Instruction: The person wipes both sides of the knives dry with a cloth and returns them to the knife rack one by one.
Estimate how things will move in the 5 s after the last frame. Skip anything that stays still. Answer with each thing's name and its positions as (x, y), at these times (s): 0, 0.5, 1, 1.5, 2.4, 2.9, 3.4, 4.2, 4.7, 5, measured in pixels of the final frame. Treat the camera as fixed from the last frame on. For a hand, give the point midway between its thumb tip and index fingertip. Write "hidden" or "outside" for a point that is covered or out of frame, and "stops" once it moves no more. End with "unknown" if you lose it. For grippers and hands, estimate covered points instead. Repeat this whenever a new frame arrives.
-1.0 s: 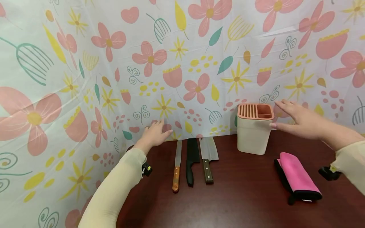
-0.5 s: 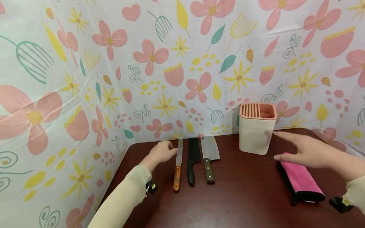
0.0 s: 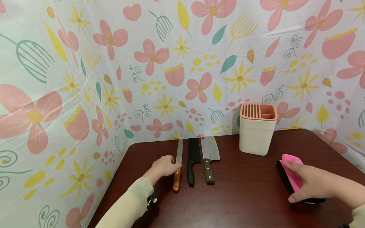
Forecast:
slim knife with orange wooden handle: (179, 165) (178, 165) (179, 165) (177, 165) (177, 162) (177, 154) (187, 139) (194, 140) stops
pink cloth with black trim: (297, 178) (293, 175) (292, 171) (291, 168) (290, 140) (267, 106) (227, 87) (199, 106) (196, 112) (198, 110)
left hand: (183, 165) (182, 172) (184, 174) (182, 171) (185, 168) (185, 158) (197, 143) (204, 143) stops
right hand: (292, 178) (296, 183) (297, 179) (298, 172) (301, 138) (281, 103) (239, 87) (208, 111) (203, 120) (205, 119)

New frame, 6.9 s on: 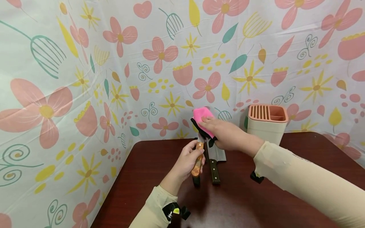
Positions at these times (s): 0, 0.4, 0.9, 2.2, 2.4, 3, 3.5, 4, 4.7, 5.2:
pink cloth with black trim: (204, 122) (203, 128) (201, 132) (207, 111) (208, 102) (204, 110) (204, 116) (204, 122) (202, 129) (201, 134)
right hand: (214, 130) (213, 136) (210, 141) (218, 109) (220, 101) (213, 114) (213, 121) (212, 128) (211, 136) (211, 140)

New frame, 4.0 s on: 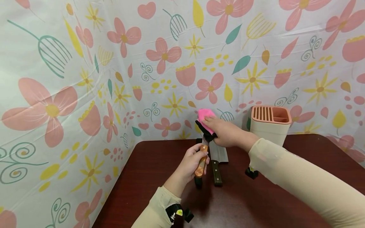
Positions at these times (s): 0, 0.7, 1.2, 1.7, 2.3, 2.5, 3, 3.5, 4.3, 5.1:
slim knife with orange wooden handle: (204, 145) (204, 145) (203, 148) (203, 149) (204, 141) (203, 140) (205, 137) (206, 138) (206, 140) (206, 145)
pink cloth with black trim: (206, 123) (205, 130) (204, 134) (205, 135) (210, 115) (211, 102) (207, 113) (210, 116) (209, 128) (212, 134)
left hand: (214, 151) (215, 151) (214, 151) (213, 151) (209, 141) (207, 140) (211, 137) (212, 138) (212, 138) (214, 141)
right hand: (215, 128) (214, 136) (214, 141) (214, 142) (221, 112) (222, 103) (216, 118) (218, 122) (219, 133) (221, 139)

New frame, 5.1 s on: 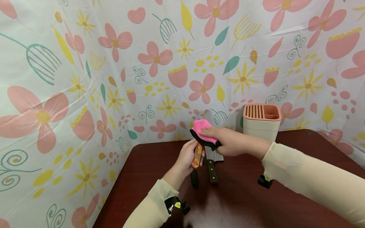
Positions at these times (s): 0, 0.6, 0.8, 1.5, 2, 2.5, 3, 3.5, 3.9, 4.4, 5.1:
slim knife with orange wooden handle: (200, 144) (203, 143) (202, 143) (204, 141) (205, 142) (205, 142) (205, 141) (206, 141) (207, 143) stops
pink cloth with black trim: (204, 134) (209, 129) (213, 115) (207, 113) (208, 116) (208, 117) (206, 116) (207, 118) (207, 122) (207, 124) (209, 125)
left hand: (207, 140) (209, 142) (208, 143) (209, 141) (210, 142) (211, 143) (212, 141) (211, 141) (211, 143) stops
right hand: (213, 138) (220, 127) (223, 110) (215, 117) (216, 121) (216, 121) (215, 121) (215, 124) (216, 127) (216, 129) (218, 130)

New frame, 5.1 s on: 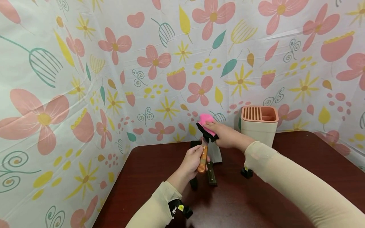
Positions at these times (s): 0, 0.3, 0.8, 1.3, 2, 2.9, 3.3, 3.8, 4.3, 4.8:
pink cloth with black trim: (207, 127) (208, 127) (208, 128) (209, 129) (211, 130) (213, 131) (212, 131) (211, 133) (209, 134) (209, 139)
left hand: (211, 146) (213, 147) (215, 149) (216, 151) (218, 150) (217, 147) (218, 148) (217, 150) (215, 151) (214, 152)
right hand: (217, 132) (218, 132) (217, 132) (218, 134) (221, 135) (221, 136) (220, 137) (220, 138) (219, 139) (219, 145)

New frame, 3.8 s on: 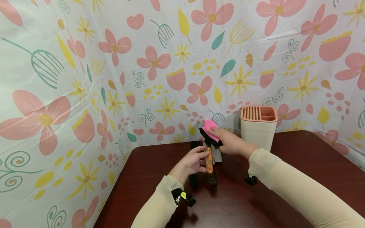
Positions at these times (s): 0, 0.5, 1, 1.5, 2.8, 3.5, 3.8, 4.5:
slim knife with orange wooden handle: (209, 148) (208, 148) (206, 151) (205, 155) (207, 150) (204, 152) (204, 154) (205, 151)
pink cloth with black trim: (211, 133) (209, 134) (209, 139) (213, 142) (204, 129) (203, 138) (203, 139) (206, 143)
right hand: (220, 138) (218, 139) (218, 145) (222, 139) (213, 135) (213, 144) (214, 145) (216, 151)

